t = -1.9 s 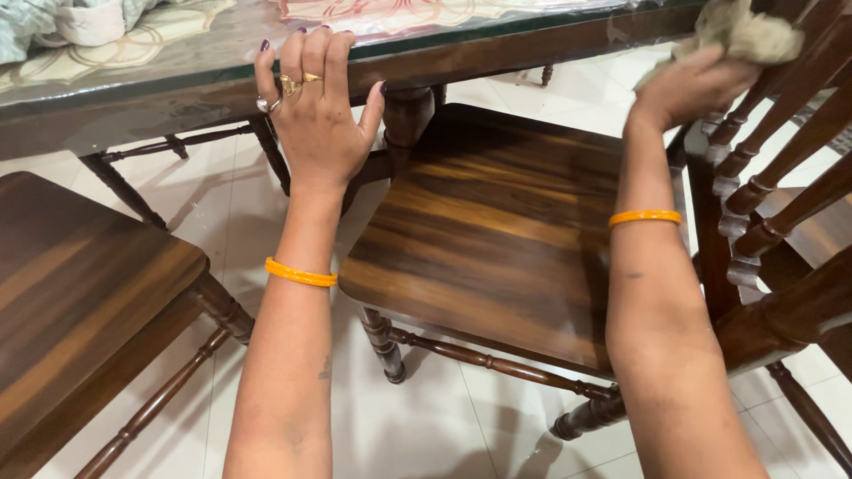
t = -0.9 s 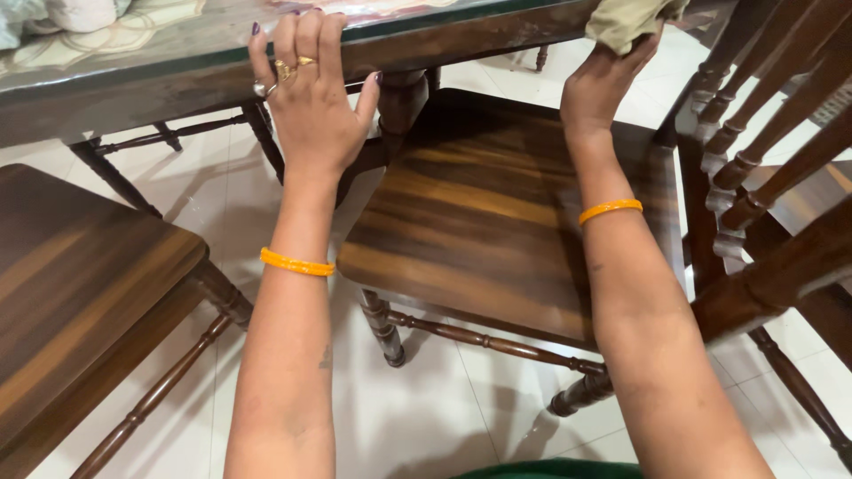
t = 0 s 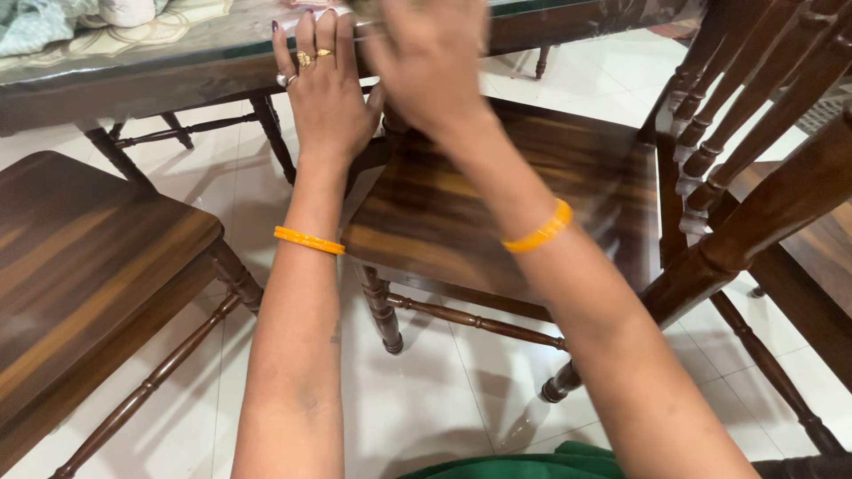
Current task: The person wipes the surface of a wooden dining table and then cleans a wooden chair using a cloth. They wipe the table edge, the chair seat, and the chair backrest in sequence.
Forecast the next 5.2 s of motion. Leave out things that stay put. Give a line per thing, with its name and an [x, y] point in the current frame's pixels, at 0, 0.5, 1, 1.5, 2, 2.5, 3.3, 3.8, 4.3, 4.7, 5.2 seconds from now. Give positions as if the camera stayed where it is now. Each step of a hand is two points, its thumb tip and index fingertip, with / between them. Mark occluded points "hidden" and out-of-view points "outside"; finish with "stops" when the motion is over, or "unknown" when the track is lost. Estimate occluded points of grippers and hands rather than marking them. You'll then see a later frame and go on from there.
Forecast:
beige cleaning cloth: [365, 11] outside [445, 99] [464, 174] [425, 229] [442, 158] [578, 155] [594, 185] [586, 224] [498, 247] [453, 189]
left hand: [376, 80]/[346, 17] [368, 81]/[345, 18] [357, 87]/[345, 13] [390, 202]/[380, 149] [406, 227]/[381, 177] [414, 239]/[387, 195] [411, 235]/[388, 198] [406, 235]/[387, 201] [406, 236]/[388, 203] [396, 229]/[389, 203] [385, 228]/[386, 198]
right hand: [375, 29]/[379, 3] outside [542, 28]/[543, 12] [489, 120]/[498, 105] [399, 226]/[386, 208] [443, 142]/[451, 147] [587, 150]/[605, 149] [601, 197]/[612, 202] [580, 233]/[591, 259] [487, 265]/[499, 276] [482, 143]/[488, 167]

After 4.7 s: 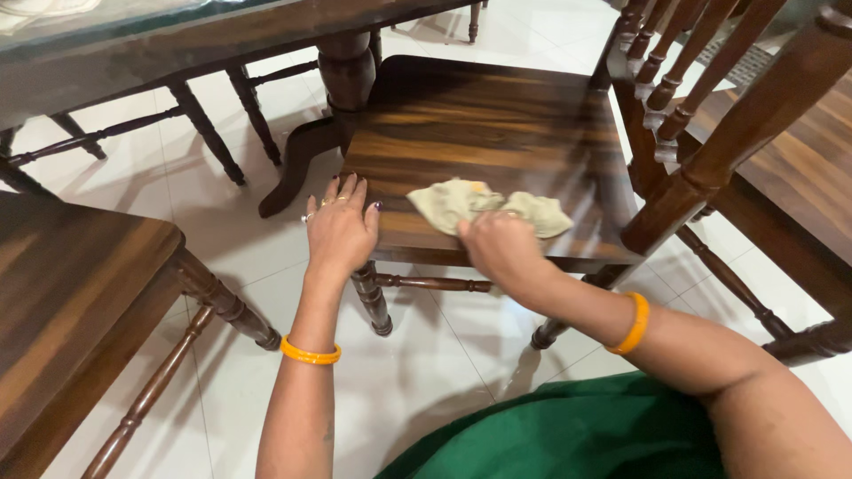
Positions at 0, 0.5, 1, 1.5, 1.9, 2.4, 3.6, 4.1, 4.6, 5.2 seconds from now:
beige cleaning cloth: [482, 208] [425, 157] [416, 201] [392, 138] [441, 111] [529, 102] [534, 203] [460, 193] [404, 184] [416, 117]
left hand: [375, 207]/[361, 181] [362, 208]/[357, 176] [385, 198]/[348, 152] [420, 207]/[378, 160] [419, 212]/[381, 172] [415, 211]/[381, 174] [432, 210]/[402, 177] [466, 199]/[419, 155] [445, 216]/[423, 170] [453, 135]/[436, 107]
right hand: [475, 228]/[487, 237] [451, 103]/[456, 129] [373, 216]/[353, 187] [359, 136]/[346, 118] [415, 95]/[416, 81] [523, 92]/[537, 76] [515, 196]/[532, 214] [480, 153]/[466, 159] [502, 212]/[494, 179] [504, 214]/[494, 187]

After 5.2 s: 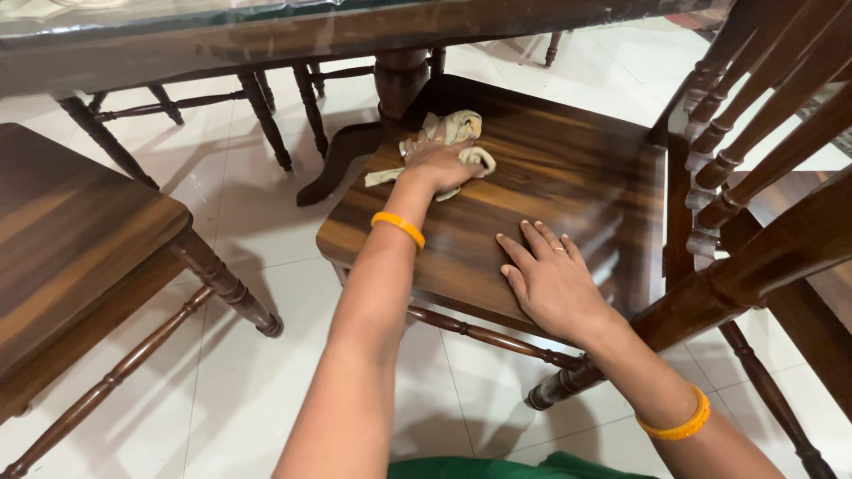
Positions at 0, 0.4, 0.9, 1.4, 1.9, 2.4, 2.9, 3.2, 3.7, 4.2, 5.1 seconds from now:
beige cleaning cloth: [446, 144] [455, 196] [381, 212] [427, 245] [441, 140] [533, 143] [598, 202] [566, 225] [483, 278] [391, 191] [404, 175]
left hand: [479, 170]/[471, 137] [477, 222]/[494, 171] [382, 245]/[395, 194] [441, 291]/[464, 240] [456, 159]/[459, 118] [555, 160]/[571, 128] [604, 232]/[636, 213] [582, 274]/[608, 261] [478, 317]/[523, 312] [400, 212]/[421, 185] [429, 183]/[438, 151]
right hand: [506, 268]/[505, 236] [511, 268]/[510, 234] [514, 268]/[512, 234] [524, 276]/[519, 240] [526, 282]/[524, 245] [529, 287]/[531, 249] [543, 276]/[538, 262] [580, 263]/[570, 246] [560, 262]/[546, 240] [520, 283]/[517, 247] [521, 286]/[519, 250]

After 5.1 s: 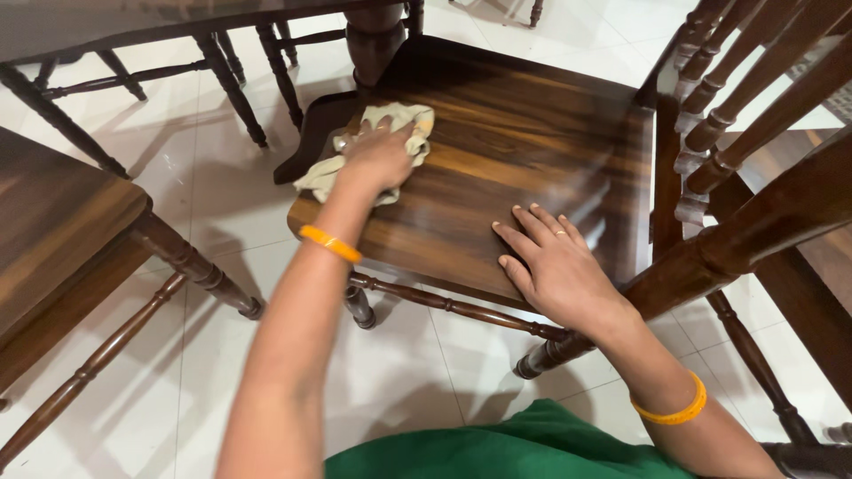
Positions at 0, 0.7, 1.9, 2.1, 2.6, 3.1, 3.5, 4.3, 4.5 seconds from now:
beige cleaning cloth: [379, 146] [421, 218] [391, 209] [364, 169] [420, 83] [557, 91] [598, 110] [600, 198] [596, 219]
left hand: [406, 154]/[415, 120] [432, 257]/[466, 225] [374, 230]/[335, 170] [407, 251]/[366, 179] [412, 258]/[382, 202] [417, 268]/[378, 201] [416, 263]/[382, 201] [417, 271]/[384, 199] [417, 271]/[385, 199]
right hand: [504, 261]/[501, 224] [505, 258]/[502, 224] [367, 214]/[361, 168] [344, 183]/[333, 157] [399, 77]/[403, 50] [556, 73]/[572, 60] [588, 97]/[616, 92] [599, 181]/[612, 174] [581, 195]/[591, 191]

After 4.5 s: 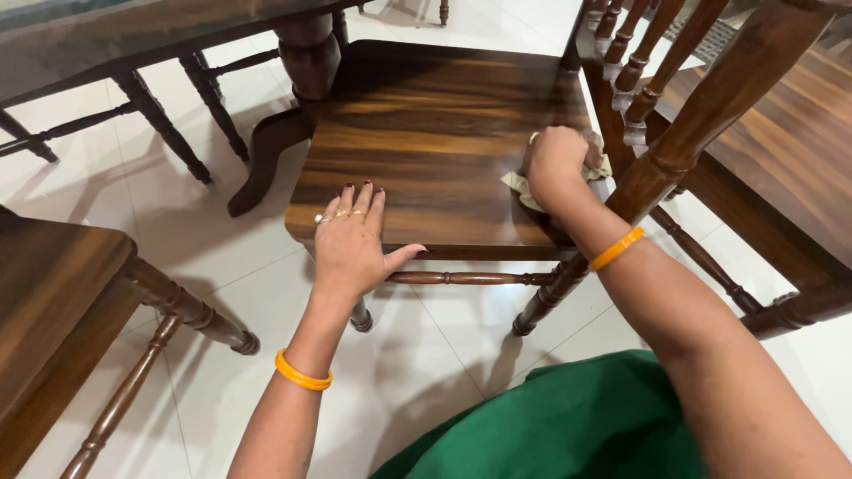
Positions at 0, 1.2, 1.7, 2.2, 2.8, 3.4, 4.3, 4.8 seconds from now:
beige cleaning cloth: [556, 173] [406, 206] [362, 139] [509, 73] [506, 98] [473, 134] [349, 218] [214, 227]
left hand: [423, 247]/[376, 190] [379, 222]/[324, 157] [402, 234]/[367, 200] [400, 233]/[367, 200] [395, 227]/[368, 199] [396, 235]/[372, 199] [300, 279]/[259, 232] [212, 310]/[175, 266]
right hand: [539, 155]/[546, 151] [374, 191]/[362, 154] [353, 123]/[318, 115] [512, 61]/[500, 44] [500, 87]/[504, 70] [445, 154]/[458, 115] [310, 249]/[298, 217] [208, 263]/[176, 233]

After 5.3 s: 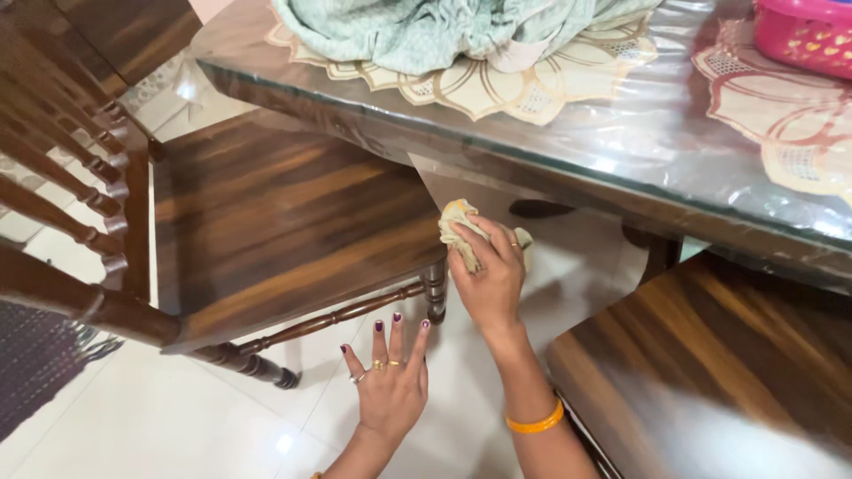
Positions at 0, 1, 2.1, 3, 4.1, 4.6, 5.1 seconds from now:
beige cleaning cloth: [469, 233] hidden outside outside outside outside outside

